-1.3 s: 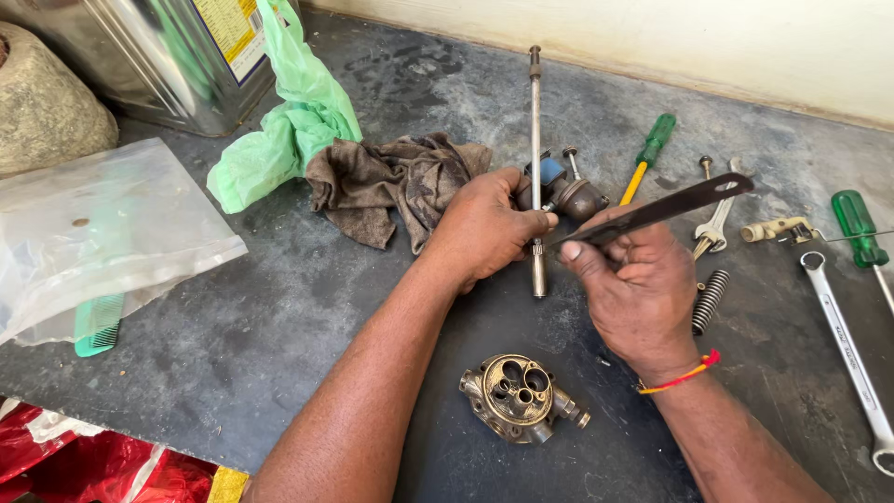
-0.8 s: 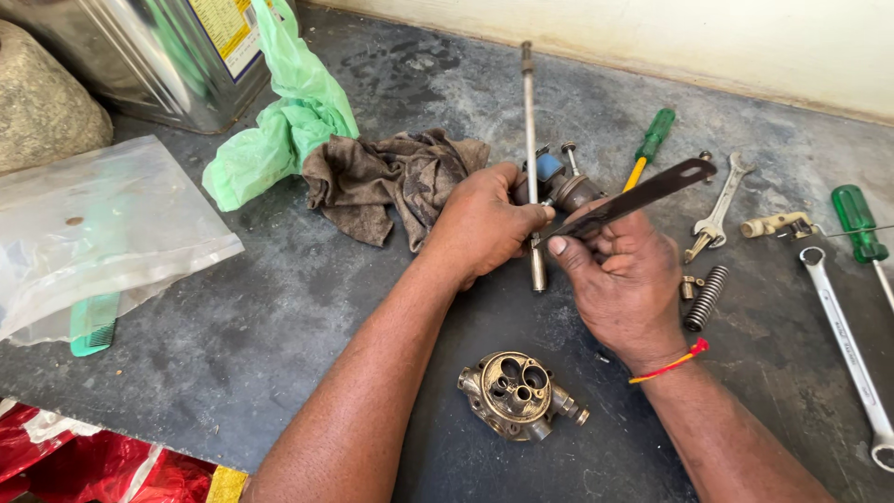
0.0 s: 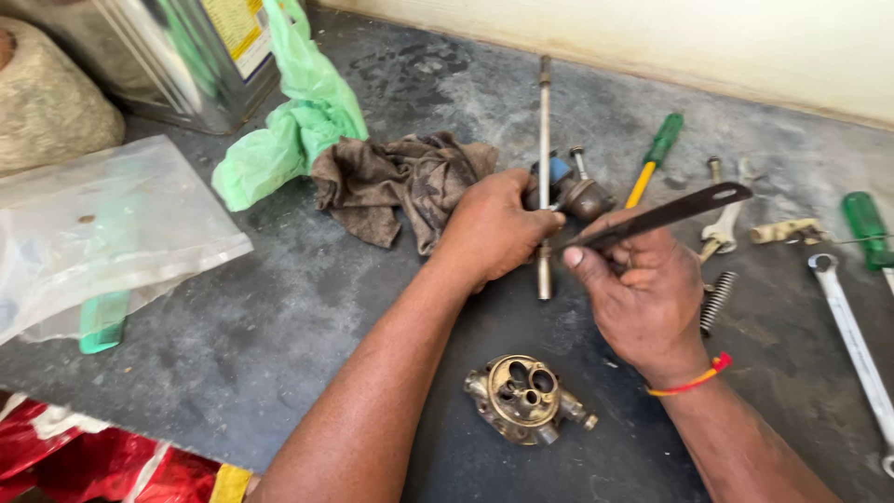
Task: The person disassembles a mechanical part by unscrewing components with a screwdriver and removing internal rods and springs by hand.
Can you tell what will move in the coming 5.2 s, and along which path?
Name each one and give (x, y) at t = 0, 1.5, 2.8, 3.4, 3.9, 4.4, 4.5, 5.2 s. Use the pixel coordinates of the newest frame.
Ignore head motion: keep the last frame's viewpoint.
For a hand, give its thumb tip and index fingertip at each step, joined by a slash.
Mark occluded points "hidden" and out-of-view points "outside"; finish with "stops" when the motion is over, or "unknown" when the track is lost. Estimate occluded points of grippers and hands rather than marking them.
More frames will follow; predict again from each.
long metal rod with brass ends: (545, 177) (536, 175) (521, 171) stops
dark hacksaw blade: (648, 219) (667, 207) stops
folded reddish sandpaper: hidden (627, 266) (593, 233) (598, 239) (565, 239) (570, 245) (568, 244) (563, 236)
right hand: (569, 242)/(586, 221) (629, 259)/(666, 256) (616, 233)/(600, 219) (602, 240)/(610, 229) (567, 256)/(563, 246) (575, 250)/(569, 240) (576, 254)/(572, 243) (568, 248)/(563, 240)

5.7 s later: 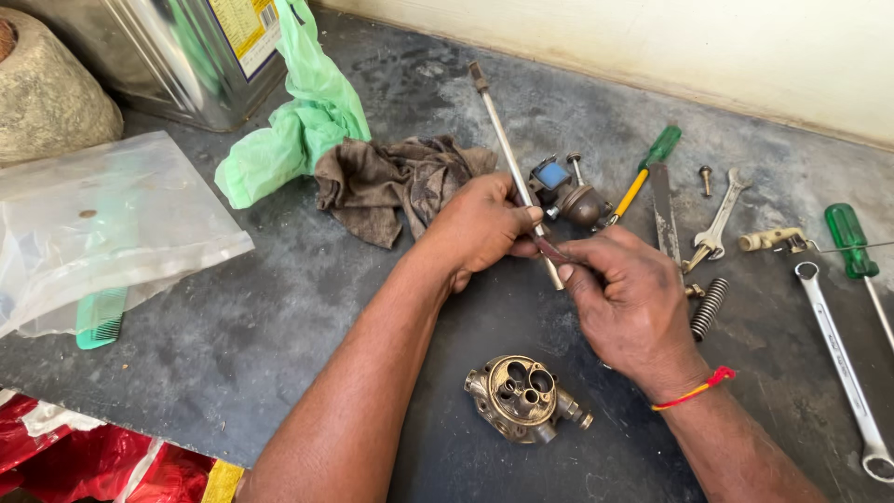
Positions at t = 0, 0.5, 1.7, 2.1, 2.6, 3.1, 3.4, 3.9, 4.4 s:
folded reddish sandpaper: (555, 253) (549, 237) (551, 242) (553, 239) (550, 268) (652, 225) (619, 237) (587, 265) (567, 238)
right hand: (563, 259)/(555, 244) (567, 254)/(557, 236) (566, 259)/(561, 242) (567, 256)/(560, 240) (568, 281)/(558, 274) (668, 223)/(661, 204) (637, 237)/(626, 214) (594, 266)/(585, 251) (578, 250)/(577, 235)

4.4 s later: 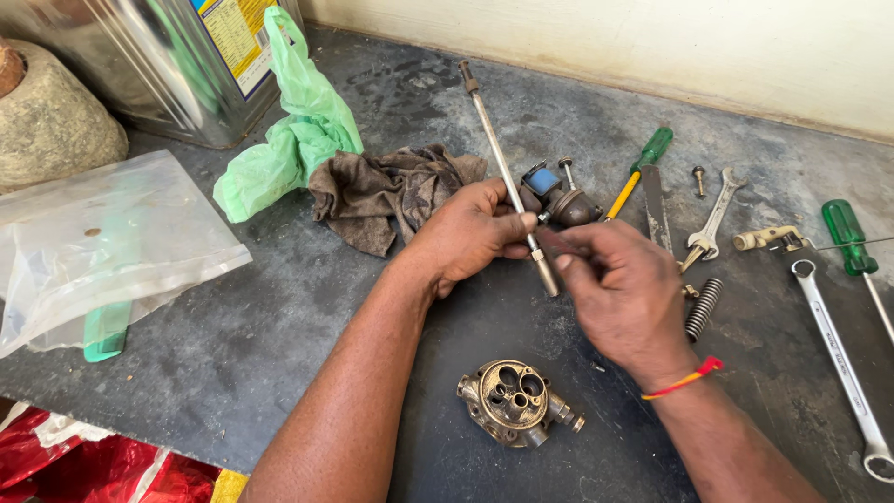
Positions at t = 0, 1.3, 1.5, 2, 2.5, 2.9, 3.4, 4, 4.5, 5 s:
long metal rod with brass ends: (508, 179) (506, 184) (511, 181) (505, 181) (505, 176) (504, 185) (509, 175) (476, 166) (441, 275) (427, 305)
folded reddish sandpaper: (556, 243) (534, 249) (543, 261) (537, 258) (527, 243) (638, 243) (599, 248) (602, 248) (564, 246) (543, 262)
left hand: (535, 217)/(541, 212) (528, 211)/(530, 216) (534, 209)/(537, 212) (530, 207)/(535, 208) (528, 212)/(531, 215) (529, 210)/(536, 213) (535, 218)/(538, 205) (518, 208)/(517, 196) (526, 283)/(520, 266) (465, 285)/(502, 243)
right hand: (566, 254)/(565, 240) (550, 265)/(544, 250) (551, 262)/(540, 243) (548, 264)/(535, 248) (539, 258)/(533, 241) (649, 245)/(650, 227) (604, 249)/(596, 226) (608, 244)/(603, 232) (567, 258)/(559, 231) (549, 275)/(541, 255)

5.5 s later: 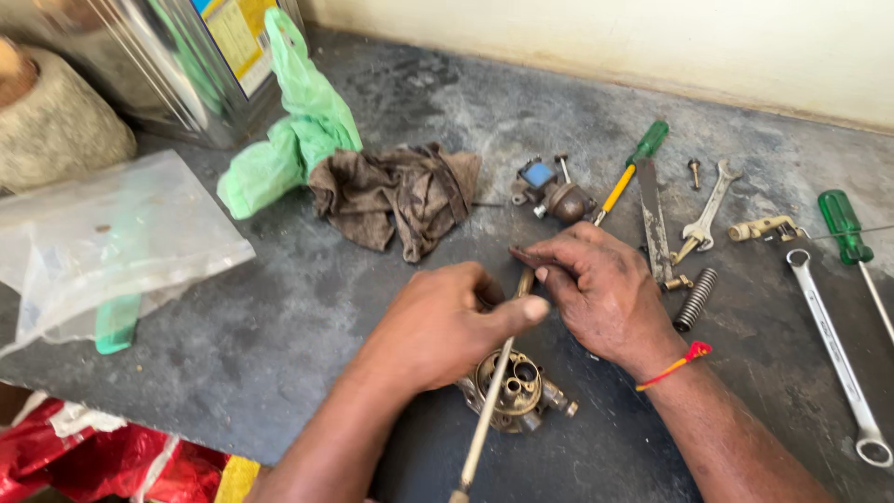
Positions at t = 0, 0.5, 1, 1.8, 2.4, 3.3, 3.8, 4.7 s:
long metal rod with brass ends: (493, 391) (472, 377) (461, 376) (458, 364) (455, 378) (441, 359) (441, 360) (444, 367)
folded reddish sandpaper: (531, 258) (529, 262) (523, 244) (524, 236) (513, 267) (536, 246) (522, 241) (514, 269)
left hand: (530, 315)/(490, 308) (529, 304)/(501, 302) (523, 303)/(500, 303) (513, 295)/(494, 307) (518, 286)/(495, 299) (518, 293)/(496, 305) (516, 294)/(491, 290) (515, 280)/(495, 279)

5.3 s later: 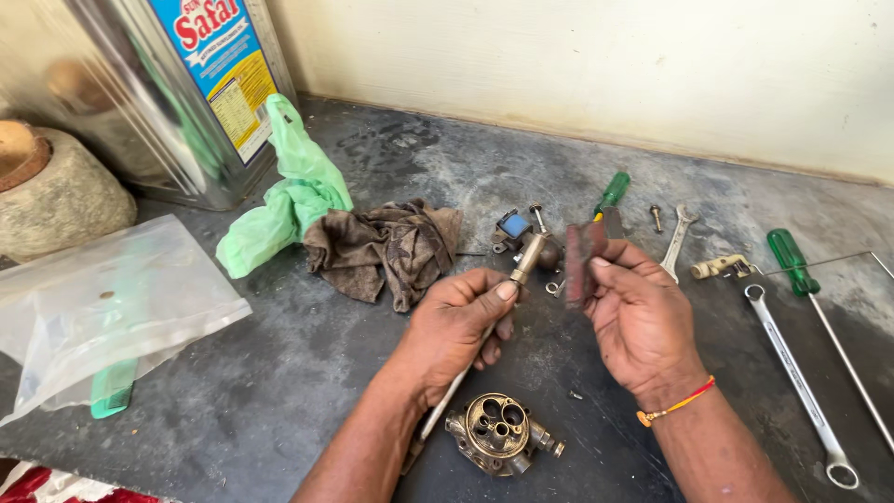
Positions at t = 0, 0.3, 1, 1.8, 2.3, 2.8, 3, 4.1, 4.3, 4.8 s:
long metal rod with brass ends: (475, 352) (479, 357) (476, 374) (480, 375) (488, 370) (484, 370) (485, 370) (477, 360) (483, 363) (493, 376)
folded reddish sandpaper: (584, 261) (584, 264) (536, 278) (555, 283) (583, 243) (583, 263) (587, 266) (545, 293) (545, 295) (547, 259)
left hand: (510, 287)/(518, 301) (511, 276)/(538, 296) (522, 291)/(542, 278) (533, 299)/(549, 275) (538, 299)/(554, 279) (537, 298)/(559, 283) (532, 296)/(557, 296) (509, 283)/(534, 272) (514, 284)/(537, 280) (525, 288)/(544, 276)
right hand: (600, 267)/(589, 248) (600, 270)/(593, 246) (546, 284)/(545, 268) (548, 279)/(555, 266) (576, 244)/(582, 231) (591, 255)/(590, 244) (589, 264)/(596, 252) (555, 285)/(557, 276) (548, 277)/(554, 271) (549, 261)/(559, 262)

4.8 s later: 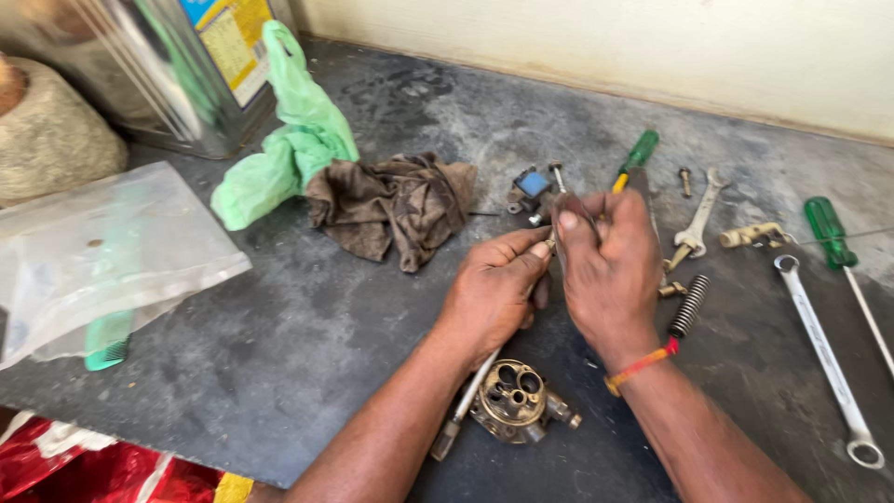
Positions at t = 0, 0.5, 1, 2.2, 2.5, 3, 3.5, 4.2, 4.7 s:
long metal rod with brass ends: (503, 338) (506, 339) (504, 340) (493, 341) (502, 339) (496, 344) (500, 346) (510, 356) (506, 350)
folded reddish sandpaper: (567, 217) (564, 217) (562, 216) (592, 207) (609, 208) (572, 244) (553, 212) (569, 215) (572, 205)
left hand: (542, 247)/(563, 236) (544, 246)/(564, 248) (541, 242)/(562, 246) (544, 249)/(567, 246) (544, 236)/(563, 244) (538, 234)/(557, 248) (537, 237)/(548, 259) stops
right hand: (569, 219)/(581, 220) (562, 220)/(578, 221) (563, 221)/(581, 226) (585, 205)/(597, 206) (605, 204)/(614, 203) (574, 230)/(579, 226) (559, 216)/(576, 214) (564, 220)/(582, 218) (565, 211)/(585, 211)

